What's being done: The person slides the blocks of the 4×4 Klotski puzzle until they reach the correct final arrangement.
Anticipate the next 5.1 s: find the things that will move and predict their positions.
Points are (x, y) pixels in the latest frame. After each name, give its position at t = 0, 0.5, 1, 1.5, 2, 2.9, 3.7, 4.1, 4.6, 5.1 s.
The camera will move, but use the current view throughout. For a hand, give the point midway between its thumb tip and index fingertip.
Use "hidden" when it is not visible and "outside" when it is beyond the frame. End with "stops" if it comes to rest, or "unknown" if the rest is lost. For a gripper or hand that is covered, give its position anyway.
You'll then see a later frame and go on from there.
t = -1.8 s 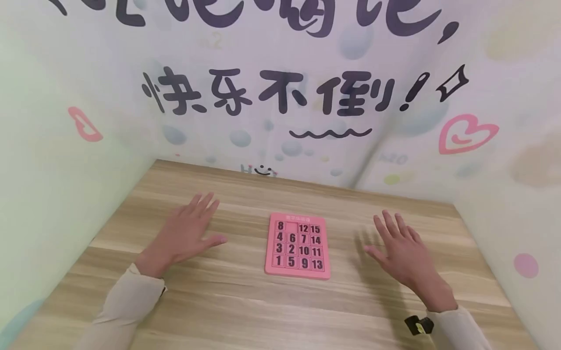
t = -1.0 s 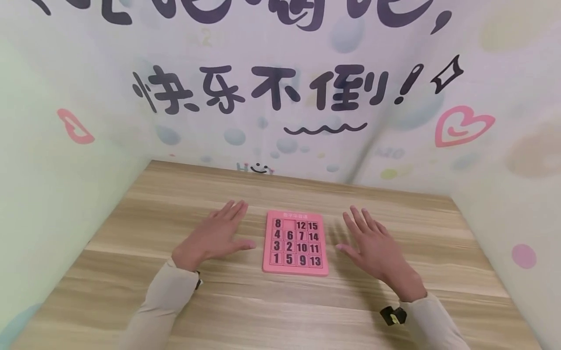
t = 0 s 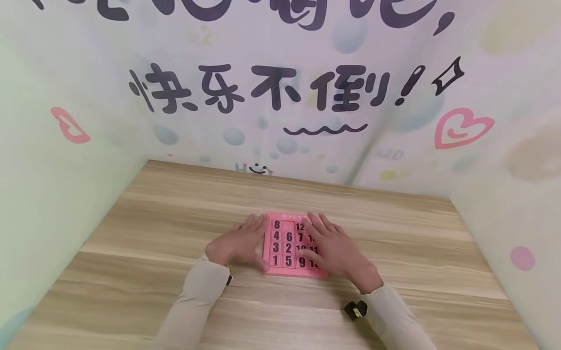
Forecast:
right hand: (300, 235) (281, 235) unknown

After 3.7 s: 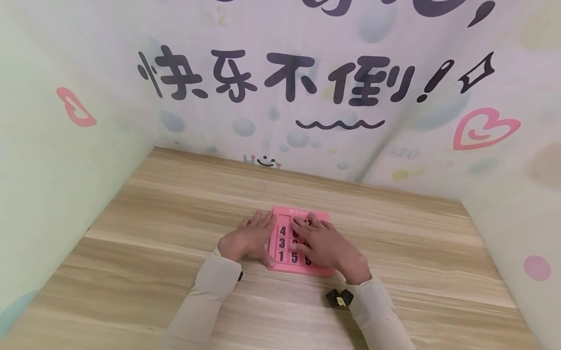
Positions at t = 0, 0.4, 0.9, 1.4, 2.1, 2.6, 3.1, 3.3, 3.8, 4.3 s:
pink number 4 tile: (283, 231) (283, 231) (283, 230) (283, 225) (283, 221) stops
right hand: (289, 234) (280, 244) (280, 241) (281, 236) unknown

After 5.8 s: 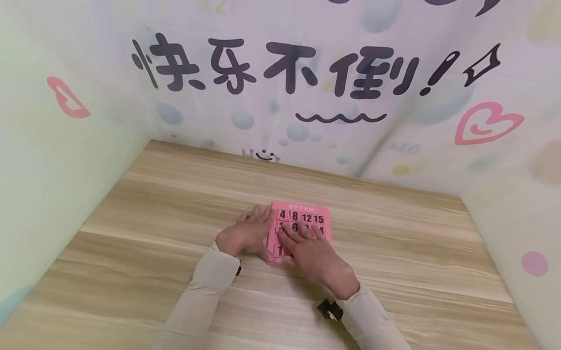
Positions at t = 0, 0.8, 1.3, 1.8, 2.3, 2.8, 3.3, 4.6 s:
pink number 2 tile: hidden (293, 239) (294, 239) (293, 239) (290, 238) (286, 238) (282, 237) (281, 237)
right hand: (276, 244) (297, 240) (301, 251) (299, 251) (296, 251) (291, 251) (287, 251) (316, 248)

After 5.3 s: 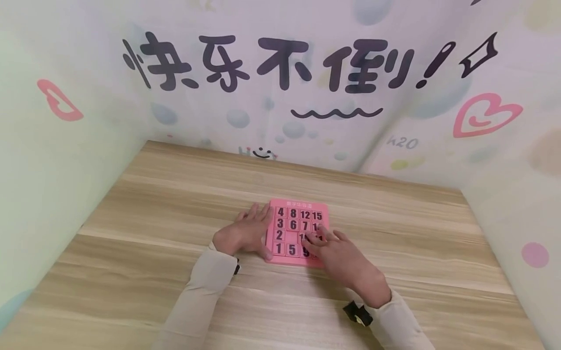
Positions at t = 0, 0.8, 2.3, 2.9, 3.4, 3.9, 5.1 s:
pink number 10 tile: (304, 238) (297, 237) (292, 237) stops
pink number 11 tile: hidden (317, 238) hidden (318, 238) (318, 239) (314, 239) (306, 238)
right hand: (310, 247) (302, 247) (302, 245) (322, 246) (325, 247) (321, 248) (312, 247)

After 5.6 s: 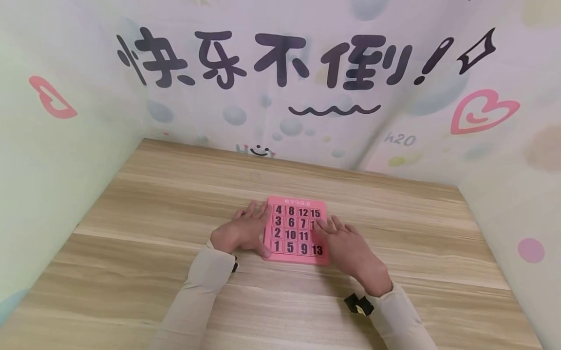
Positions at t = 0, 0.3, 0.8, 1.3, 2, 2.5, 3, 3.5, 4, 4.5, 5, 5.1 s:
pink number 14 tile: (316, 225) (316, 225) (316, 225) (316, 227) (316, 230) (316, 233) stops
right hand: (320, 232) (320, 233) (319, 233) (319, 234) (320, 238) (320, 242) (321, 241) (322, 243) (321, 231) (316, 219) stops

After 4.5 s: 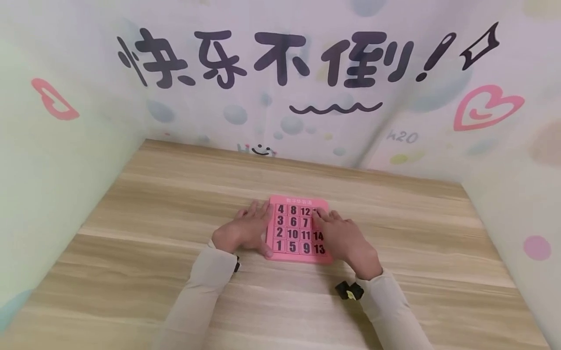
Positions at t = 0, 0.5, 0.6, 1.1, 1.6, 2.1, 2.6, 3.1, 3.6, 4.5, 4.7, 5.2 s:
pink number 15 tile: (317, 212) (316, 212) (317, 213) (317, 215) (317, 219) (317, 222) (317, 224) (317, 225) (316, 225) (316, 225) hidden hidden
right hand: (318, 218) (319, 219) (318, 220) (318, 223) (319, 226) (320, 229) (320, 230) (320, 231) (321, 225) (313, 215) stops

